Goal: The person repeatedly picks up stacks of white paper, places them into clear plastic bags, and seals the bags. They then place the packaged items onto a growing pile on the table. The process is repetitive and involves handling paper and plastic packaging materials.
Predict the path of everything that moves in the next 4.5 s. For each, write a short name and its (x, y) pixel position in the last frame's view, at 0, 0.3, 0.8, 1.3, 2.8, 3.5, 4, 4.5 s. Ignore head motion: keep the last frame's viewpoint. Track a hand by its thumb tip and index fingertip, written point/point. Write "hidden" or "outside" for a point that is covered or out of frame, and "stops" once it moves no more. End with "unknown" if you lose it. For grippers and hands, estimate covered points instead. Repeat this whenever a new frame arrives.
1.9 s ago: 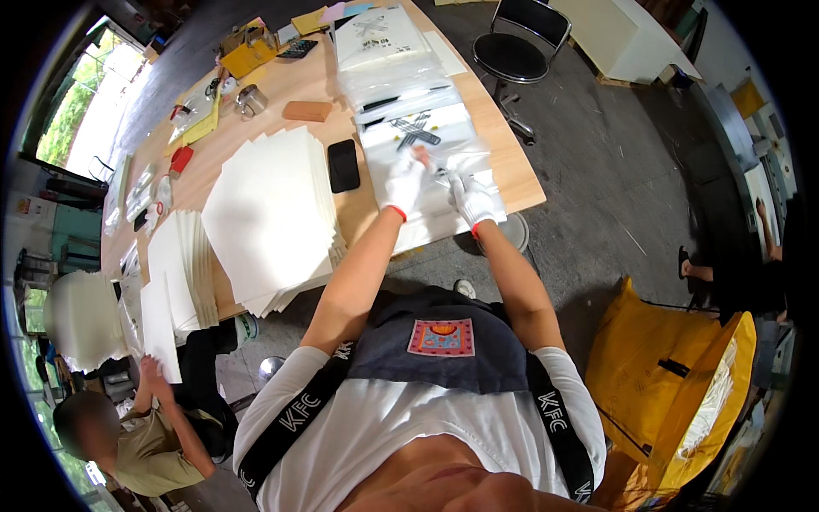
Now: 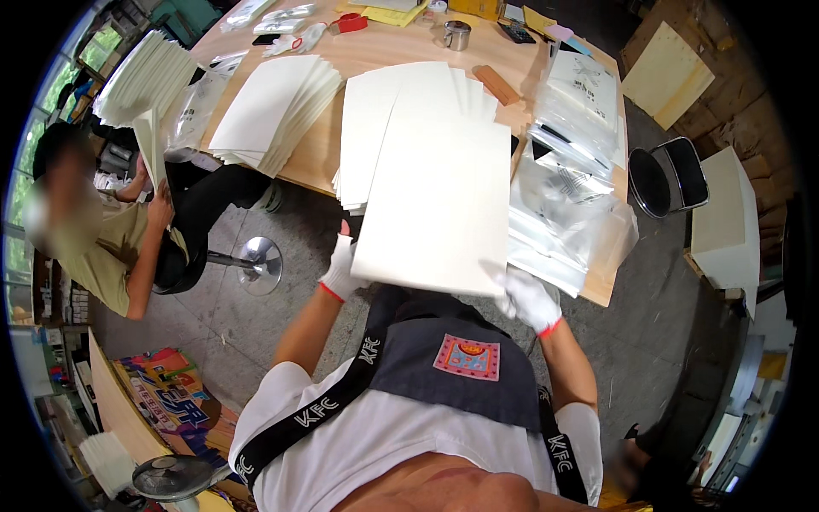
stack of white paper: (435, 205) (436, 212) (618, 226) (649, 304) (545, 258) (550, 254) (657, 168) (663, 56)
clear printed plastic bag: (569, 211) (569, 211) (569, 211) (605, 227) (551, 243) (544, 257) (639, 176) (657, 69)
left hand: (366, 226)/(388, 225) (380, 247)/(391, 238) (554, 312)/(576, 245) (625, 211)/(635, 203) (467, 267)/(466, 262) (479, 269)/(473, 268) (553, 299)/(563, 257) (605, 219)/(604, 214)
right hand: (496, 266)/(484, 278) (504, 243)/(495, 220) (584, 277)/(583, 262) (602, 356)/(613, 346) (546, 326)/(550, 333) (529, 312)/(526, 301) (626, 244)/(635, 236) (696, 96)/(693, 89)

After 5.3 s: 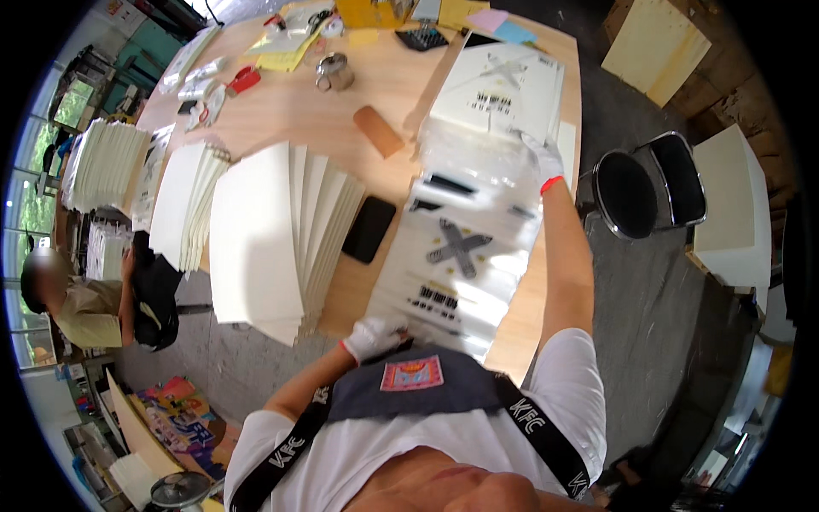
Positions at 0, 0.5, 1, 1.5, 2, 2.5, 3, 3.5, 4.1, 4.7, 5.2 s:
stack of white paper: (499, 87) (480, 116) stops
clear printed plastic bag: (494, 100) (471, 140) stops
stack of white paper: (252, 237) (252, 237) (252, 237) (252, 237) (252, 237) (252, 237) (254, 256) (278, 307) (407, 395) (428, 409) (456, 332)
clear printed plastic bag: (454, 269) (454, 269) (424, 311) (436, 331) (434, 332) (314, 398) (314, 398) (314, 398) (314, 398) (391, 381) (432, 355)
left hand: (407, 335)/(404, 330) (419, 349)/(418, 339) (432, 333)/(431, 326) (431, 277)/(449, 254) (448, 382)/(469, 370) (320, 358)/(315, 337) (311, 358)/(308, 347) (234, 354)/(246, 335) (324, 398)/(304, 347) (402, 379)/(448, 381) (427, 443)/(438, 454)
right hand: (525, 138)/(526, 131) (516, 324)/(524, 305) (418, 405)/(422, 391) (456, 347)/(451, 351) (444, 300)/(455, 293) (310, 360)/(322, 345) (292, 299)/(301, 308) (308, 340)/(309, 318) (372, 436)/(380, 420) (431, 439)/(439, 442) (427, 373)/(442, 358)

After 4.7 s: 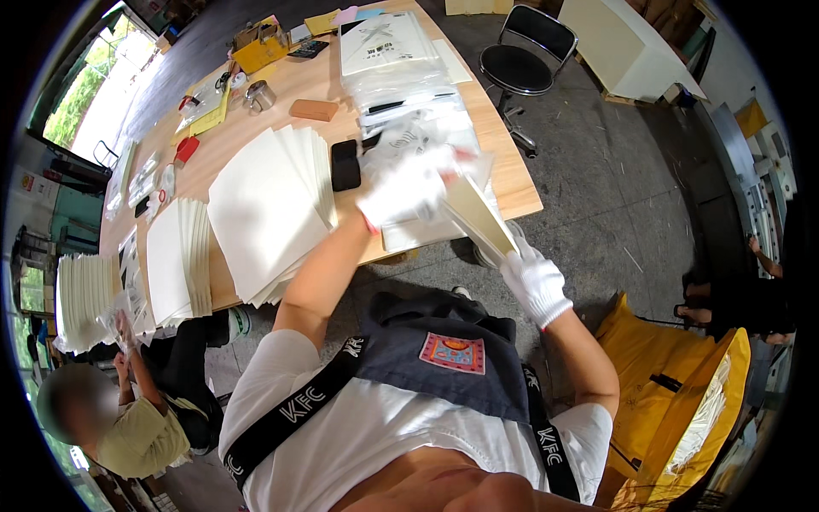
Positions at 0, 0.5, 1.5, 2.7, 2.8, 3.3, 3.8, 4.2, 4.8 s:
stack of white paper: (476, 215) (453, 169) (428, 224) (418, 212) (418, 199) outside (379, 39) (384, 44) (384, 44)
clear printed plastic bag: (422, 160) (441, 157) (428, 224) (421, 226) (420, 214) (378, 14) (381, 51) (379, 53) (388, 55)
left hand: (434, 186)/(467, 159) (501, 246)/(518, 243) (388, 295)/(379, 296) (408, 246)/(399, 252) (427, 248)/(405, 248) (347, 92)/(326, 76) (388, 182)/(378, 175) (408, 200)/(401, 192) (450, 229)/(446, 218)
right hand: (507, 267)/(514, 265) (459, 229)/(462, 211) (494, 293)/(504, 299) (492, 279)/(482, 278) (456, 283)/(455, 264) (444, 38)/(432, 36) (421, 57)/(425, 58) (428, 75)/(435, 68) (499, 233)/(498, 223)

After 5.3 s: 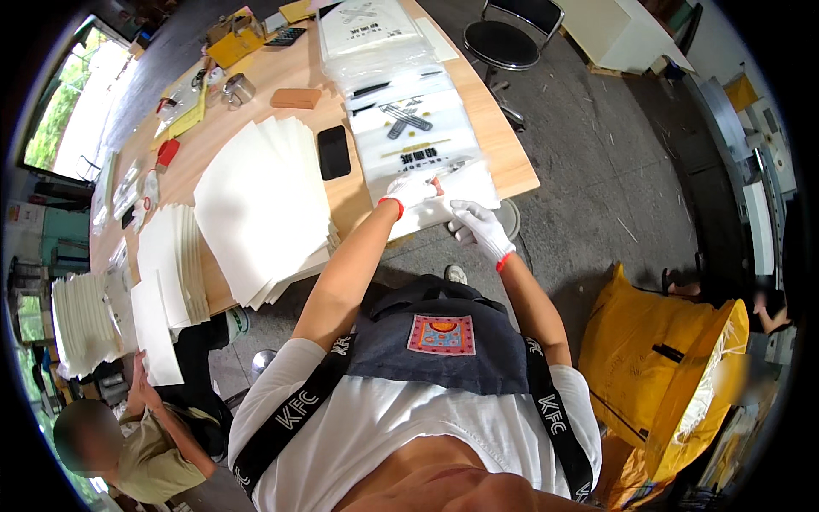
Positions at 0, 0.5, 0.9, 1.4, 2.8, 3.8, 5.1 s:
stack of white paper: (256, 209) (256, 209) (256, 209) (256, 209) (312, 256) (479, 181) (431, 206)
clear printed plastic bag: (417, 151) (426, 142) (426, 133) (413, 151) (413, 151) (433, 136) (430, 200)
left hand: (436, 190)/(435, 192) (407, 109)/(407, 96) (451, 120)/(458, 106) (369, 260)/(353, 238) (293, 318)/(285, 301) (451, 135)/(460, 115) (384, 270)/(378, 274)
right hand: (458, 210)/(452, 207) (462, 188)/(464, 206) (414, 157)/(412, 135) (391, 206)/(393, 208) (346, 227)/(332, 220) (512, 235)/(521, 232) (496, 259)/(508, 261)

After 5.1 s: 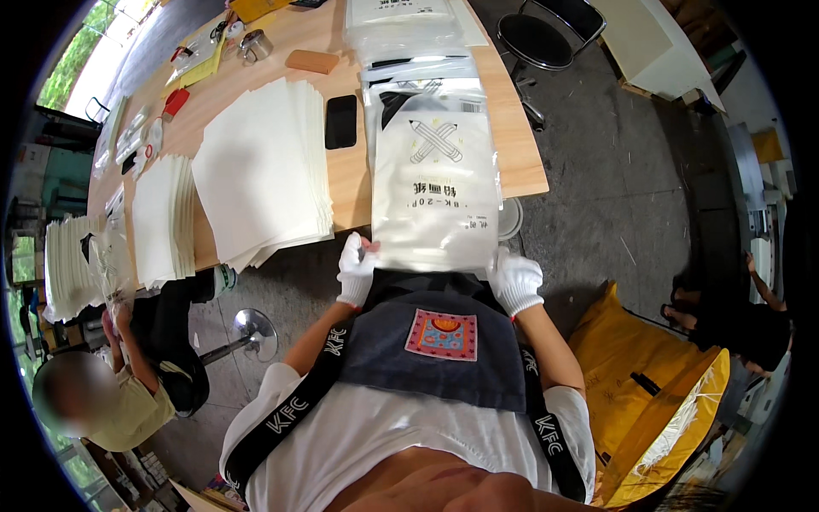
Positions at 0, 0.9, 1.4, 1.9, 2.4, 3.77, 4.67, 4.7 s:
stack of white paper: (435, 192) (440, 184) (432, 188) (454, 73) outside outside stops
clear printed plastic bag: (435, 186) (437, 199) (433, 206) (451, 101) outside (396, 8) stops
clear printed plastic bag: hidden (407, 94) (407, 94) (407, 94) (407, 94) (421, 127) (425, 117) (425, 115)
left hand: (375, 248)/(369, 252) (366, 262)/(359, 259) (382, 244)/(381, 241) (415, 185)/(401, 170) (383, 111)/(373, 89) (433, 163)/(433, 163) (429, 129)/(424, 95) (422, 137)/(415, 102)
right hand: (491, 259)/(502, 263) (487, 242)/(484, 242) (485, 299)/(479, 301) (456, 178)/(450, 164) outside (447, 178)/(450, 181) (426, 155)/(424, 143) (431, 158)/(430, 148)

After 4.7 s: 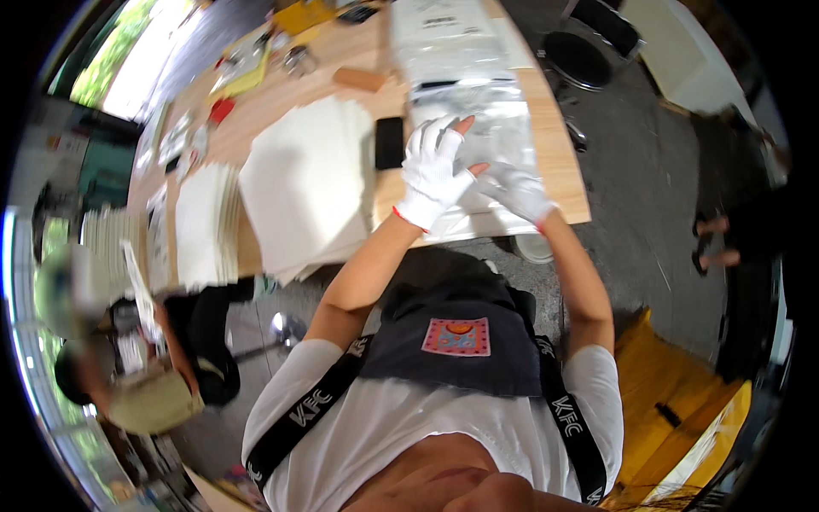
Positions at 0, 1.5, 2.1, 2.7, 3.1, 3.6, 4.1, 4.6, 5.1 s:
stack of white paper: (302, 188) (355, 233) (561, 194) (498, 226) (466, 176) (489, 147) (474, 215) (476, 225) (478, 196)
clear printed plastic bag: (476, 147) (452, 175) (464, 144) (438, 134) (445, 148) (477, 135) (469, 176) (476, 228) (476, 212)
left hand: (473, 169)/(467, 134) (341, 302)/(318, 267) (491, 152)/(493, 118) (438, 190)/(451, 176) (468, 205)/(484, 191) (531, 233)/(548, 229) (438, 241)/(436, 231) (418, 288)/(409, 291) (407, 276)/(401, 272)
right hand: (480, 187)/(478, 176) (375, 250)/(364, 221) (560, 283)/(567, 275) (538, 261)/(540, 256) (521, 239)/(523, 233) (494, 222)/(499, 207) (532, 240)/(539, 236) (516, 315)/(522, 317) (524, 257)/(516, 257)

